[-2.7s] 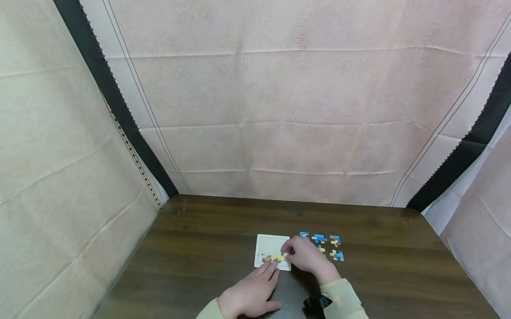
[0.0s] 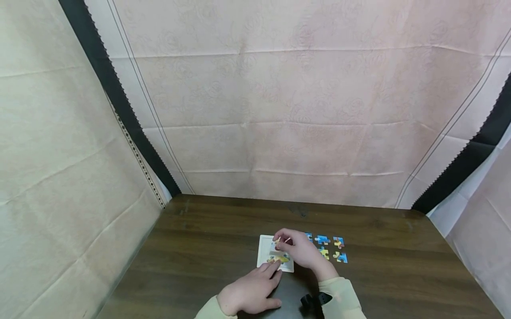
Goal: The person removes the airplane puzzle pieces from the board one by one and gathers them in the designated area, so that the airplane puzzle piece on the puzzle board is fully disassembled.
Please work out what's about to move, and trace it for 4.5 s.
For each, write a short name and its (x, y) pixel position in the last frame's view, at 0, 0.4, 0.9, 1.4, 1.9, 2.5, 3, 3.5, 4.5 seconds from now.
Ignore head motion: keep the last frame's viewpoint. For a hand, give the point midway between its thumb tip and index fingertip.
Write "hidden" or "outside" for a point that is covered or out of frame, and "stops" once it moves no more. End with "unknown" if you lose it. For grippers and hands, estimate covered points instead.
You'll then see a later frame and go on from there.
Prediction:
white and red corner puzzle piece: (275, 245) (292, 247) (309, 257) (312, 266) (312, 268) stops
right hand: (273, 243) (291, 243) (309, 252) (311, 260) (312, 263) (311, 265) (310, 267) (310, 271) (305, 263)

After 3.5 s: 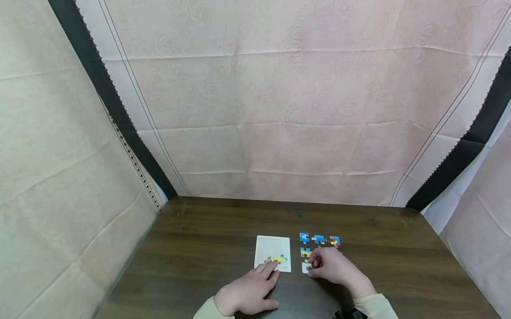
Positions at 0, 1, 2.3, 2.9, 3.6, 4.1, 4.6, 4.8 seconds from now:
right hand: (307, 270) (301, 263) (274, 254) (272, 257) (270, 257) (268, 257) (271, 249) (272, 248)

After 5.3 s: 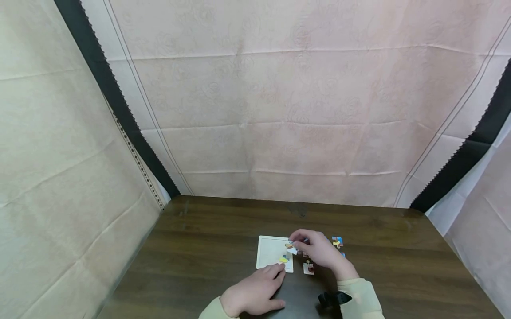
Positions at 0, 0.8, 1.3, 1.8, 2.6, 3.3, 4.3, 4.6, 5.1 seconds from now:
yellow, brown and white edge puzzle piece: (291, 247) (323, 264) (325, 268) (324, 268) (323, 270) (324, 271) hidden hidden hidden
right hand: (289, 242) (321, 260) (324, 266) (323, 268) (324, 271) (324, 271) (285, 257) stops

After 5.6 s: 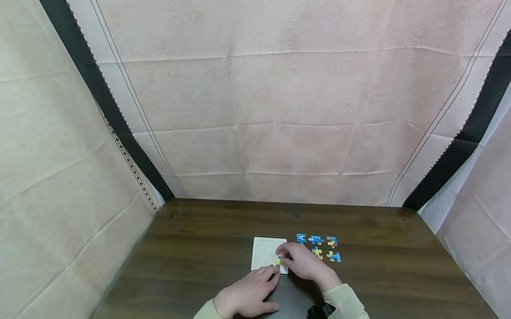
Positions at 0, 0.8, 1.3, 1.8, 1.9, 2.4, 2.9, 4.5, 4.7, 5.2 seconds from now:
yellow and white corner puzzle piece: (279, 262) (279, 262) (279, 262) (281, 262) (281, 261) (284, 253) (303, 254) (336, 273) stops
right hand: (276, 259) (277, 261) (276, 256) (279, 261) (279, 261) (282, 252) (302, 251) (338, 274) stops

